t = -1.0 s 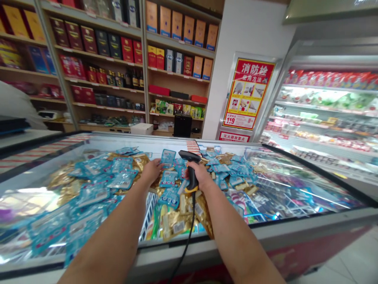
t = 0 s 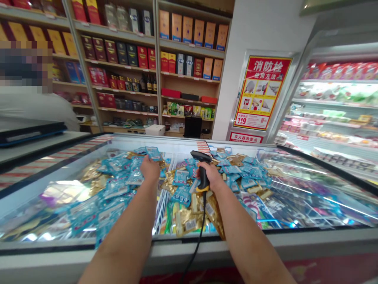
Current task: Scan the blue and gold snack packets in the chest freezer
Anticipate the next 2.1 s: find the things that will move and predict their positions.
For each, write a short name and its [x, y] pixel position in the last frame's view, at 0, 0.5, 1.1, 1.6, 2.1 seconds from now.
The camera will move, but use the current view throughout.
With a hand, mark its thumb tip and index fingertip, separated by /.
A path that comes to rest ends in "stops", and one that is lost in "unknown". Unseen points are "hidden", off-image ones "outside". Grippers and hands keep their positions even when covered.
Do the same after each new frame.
left hand: [154, 159]/[150, 155] [145, 166]/[140, 159] [168, 162]/[169, 163] [173, 171]/[171, 173] [168, 165]/[168, 165]

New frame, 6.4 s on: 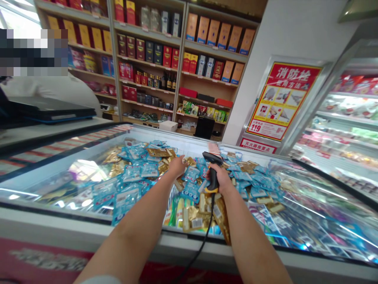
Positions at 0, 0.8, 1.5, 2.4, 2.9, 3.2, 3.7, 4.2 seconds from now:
gold snack packet: [189, 162] [182, 154] [183, 156] [183, 156] [157, 149] [153, 149] [146, 148] [146, 148]
blue snack packet: [191, 174] [191, 174] [191, 174] [191, 174] [191, 174] [191, 174] [191, 174] [188, 161]
left hand: [187, 163]/[184, 156] [177, 157]/[174, 153] [176, 158]/[178, 155] [176, 158]/[176, 153] [163, 153]/[152, 144] [159, 151]/[142, 142] [192, 171]/[187, 166] [187, 161]/[184, 158]

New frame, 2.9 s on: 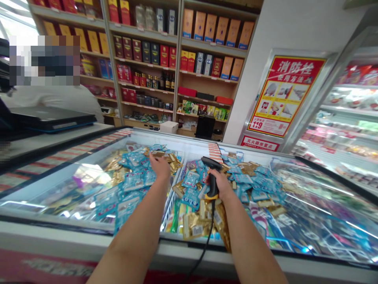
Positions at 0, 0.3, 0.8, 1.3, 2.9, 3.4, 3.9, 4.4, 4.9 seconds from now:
gold snack packet: [157, 155] [153, 155] [146, 154] stops
blue snack packet: [191, 180] [191, 180] [191, 180] [188, 166] [192, 162] [180, 152] [171, 155] stops
left hand: [164, 158]/[152, 149] [159, 157]/[142, 149] [192, 175]/[188, 169] [187, 165]/[185, 162] [189, 168]/[190, 163] [184, 160]/[181, 158] [177, 157]/[175, 157] [183, 160]/[176, 154] [188, 166]/[188, 165]

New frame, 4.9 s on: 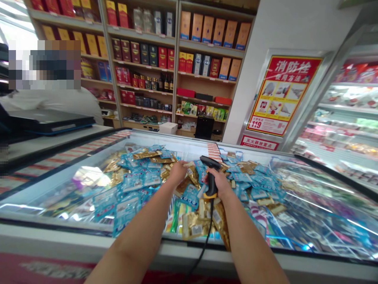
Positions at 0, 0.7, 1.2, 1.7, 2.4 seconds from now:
left hand: [187, 166]/[187, 165] [183, 163]/[182, 163] [193, 172]/[189, 163] [194, 171]/[190, 167] [191, 163]/[189, 160]

